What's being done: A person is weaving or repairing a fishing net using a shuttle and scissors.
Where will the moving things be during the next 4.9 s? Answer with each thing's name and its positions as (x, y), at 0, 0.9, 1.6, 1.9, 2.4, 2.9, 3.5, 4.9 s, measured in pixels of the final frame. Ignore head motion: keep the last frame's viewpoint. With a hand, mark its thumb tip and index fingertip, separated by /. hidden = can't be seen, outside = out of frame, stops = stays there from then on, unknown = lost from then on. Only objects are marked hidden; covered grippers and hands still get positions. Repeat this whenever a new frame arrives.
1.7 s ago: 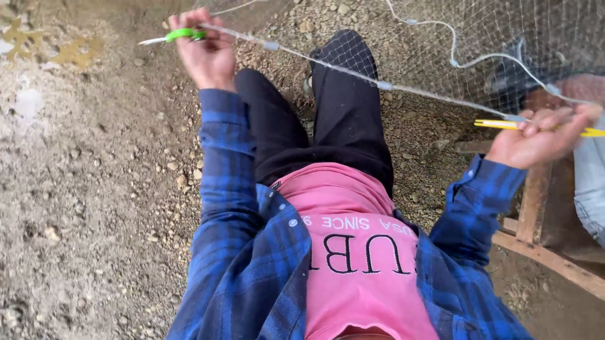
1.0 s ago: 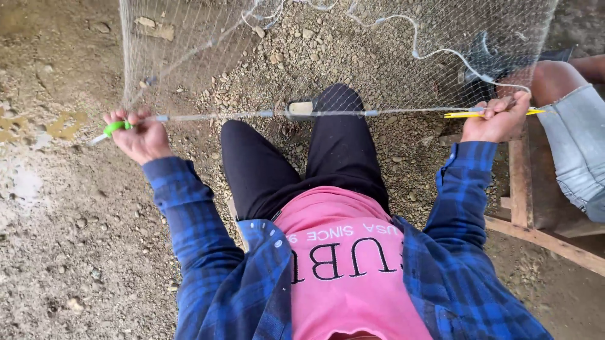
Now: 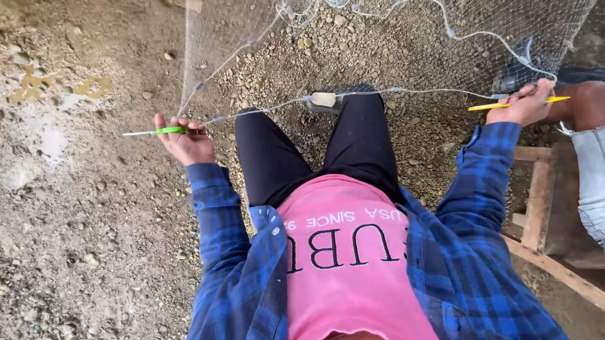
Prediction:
green-handled scissors: (159, 131) (168, 143) (266, 117) (243, 111) (238, 104) (215, 101) (182, 99) (234, 83)
yellow netting shuttle: (519, 103) (502, 89) (323, 140) (369, 120) (410, 125) (449, 129) (483, 128) (547, 141)
fishing net with weighted line: (369, 47) (346, 60) (300, 69) (318, 66) (347, 71) (364, 69) (376, 67) (417, 62)
left hand: (166, 121)/(156, 116) (183, 132)/(168, 123) (290, 116)/(275, 103) (260, 103)/(249, 95) (253, 95)/(246, 89) (230, 89)/(221, 85) (196, 86)/(183, 78) (256, 80)/(243, 60)
right hand: (550, 85)/(541, 81) (528, 65)/(514, 66) (317, 102)/(301, 119) (382, 91)/(373, 97) (428, 101)/(414, 104) (473, 109)/(458, 108) (514, 110)/(499, 110) (584, 132)/(571, 143)

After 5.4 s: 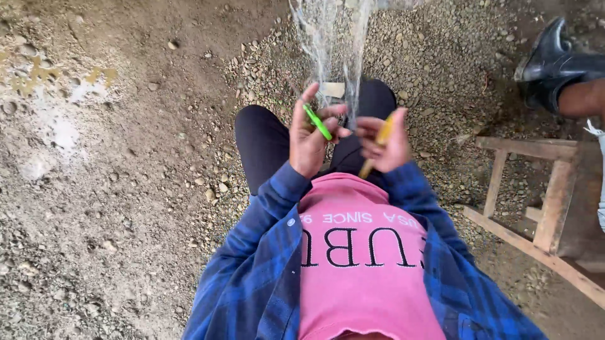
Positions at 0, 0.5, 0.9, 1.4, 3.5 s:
green-handled scissors: (310, 113) (300, 121) (286, 100) (209, 89) (198, 152)
yellow netting shuttle: (379, 144) (364, 136) (397, 154) (523, 141) hidden
fishing net with weighted line: (336, 52) (343, 60) (359, 69) (431, 63) hidden
left hand: (335, 120)/(315, 87) (324, 126)/(307, 102) (305, 98)/(294, 88) (228, 93)/(214, 81) (229, 138)/(220, 141)
right hand: (403, 110)/(360, 122) (373, 99)/(361, 115) (416, 130)/(392, 156) (585, 133)/(551, 136) unknown

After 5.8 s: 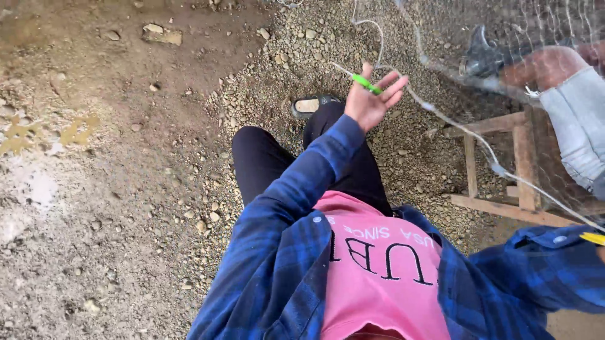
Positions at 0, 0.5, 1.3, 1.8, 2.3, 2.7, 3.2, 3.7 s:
green-handled scissors: (357, 78) (334, 72) (154, 134) (119, 145) (122, 152) (125, 149) (143, 143) (164, 137)
yellow netting shuttle: hidden hidden (485, 118) (468, 118) (460, 118) (461, 120) (470, 115) (466, 111)
fishing net with weighted line: (496, 85) (499, 96) (349, 70) (319, 74) (317, 84) (323, 83) (341, 81) (345, 75)
left hand: (368, 63)/(378, 67) (340, 57)/(352, 56) (160, 120)/(148, 115) (130, 129)/(112, 128) (133, 138)/(120, 136) (133, 135)/(125, 131) (157, 128)/(143, 124) (181, 126)/(168, 120)

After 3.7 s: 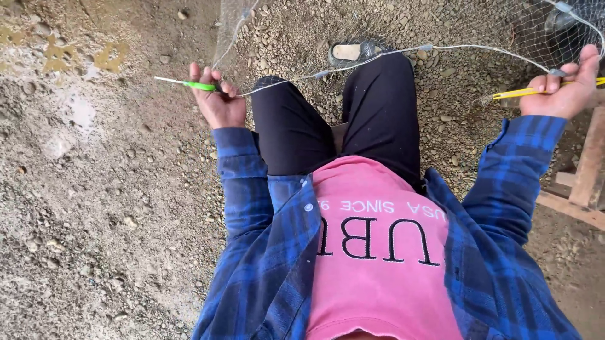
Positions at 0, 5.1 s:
green-handled scissors: (189, 84) (198, 15)
left hand: (207, 73)/(193, 64) (229, 10)/(216, 4)

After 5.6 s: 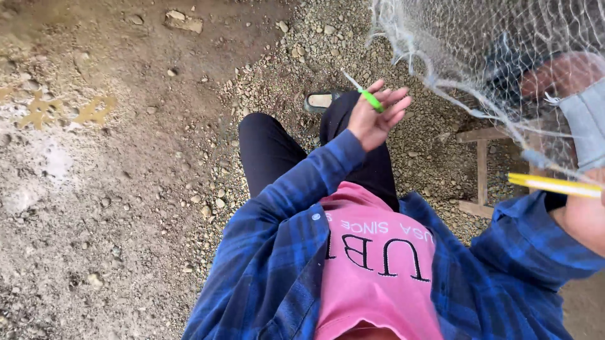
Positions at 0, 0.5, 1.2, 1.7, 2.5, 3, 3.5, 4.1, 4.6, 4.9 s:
green-handled scissors: (364, 93) (275, 78) (206, 108) (199, 114) (200, 112) (220, 136) (211, 159) (206, 147) (215, 134) (218, 132)
yellow netting shuttle: hidden (555, 137) (444, 120) (427, 122) (431, 119) (360, 123) (356, 131) (386, 150) (381, 156) (385, 152)
fishing net with weighted line: hidden (448, 63) (353, 65) (339, 79) (338, 77) (292, 98) (285, 122) (316, 121) (320, 114) (323, 112)
left hand: (390, 92)/(383, 85) (301, 63)/(283, 54) (226, 95)/(209, 91) (221, 104)/(205, 100) (223, 105)/(207, 98) (244, 141)/(237, 125) (232, 165)/(227, 145) (224, 141)/(216, 132) (233, 129)/(226, 119) (237, 126)/(230, 116)

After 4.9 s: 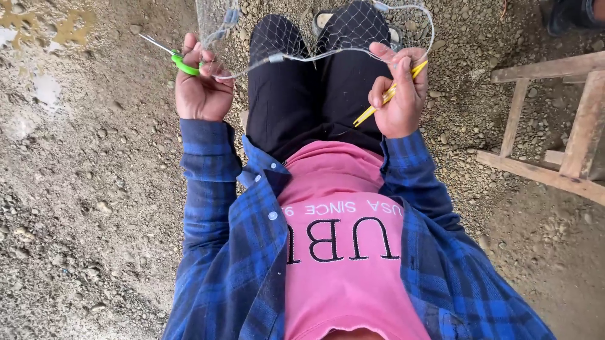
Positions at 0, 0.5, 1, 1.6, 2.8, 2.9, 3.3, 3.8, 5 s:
green-handled scissors: (175, 56) (192, 40) (202, 31) (211, 24) (215, 21) (215, 21) (240, 36) (310, 104) (337, 109)
yellow netting shuttle: (390, 93) (394, 99) (388, 106) (392, 104) (389, 103) (389, 104) (389, 105) (402, 105) (385, 115)
fishing net with weighted line: (312, 30) (326, 36) (333, 34) (346, 35) (345, 35) (345, 36) (375, 38) (404, 36) (374, 46)
left hand: (200, 49)/(191, 34) (218, 34)/(207, 23) (229, 29)/(219, 15) (239, 23)/(227, 12) (242, 19)/(234, 10) (241, 19)/(233, 9) (259, 38)/(248, 19) (308, 128)/(309, 86) (330, 129)/(324, 118)
right hand: (404, 60)/(398, 67) (395, 73)/(396, 68) (384, 77)/(374, 78) (382, 77)/(383, 73) (374, 74)/(372, 76) (374, 75)/(372, 77) (373, 81)/(372, 83) (391, 76)/(394, 61) (376, 102)/(364, 71)

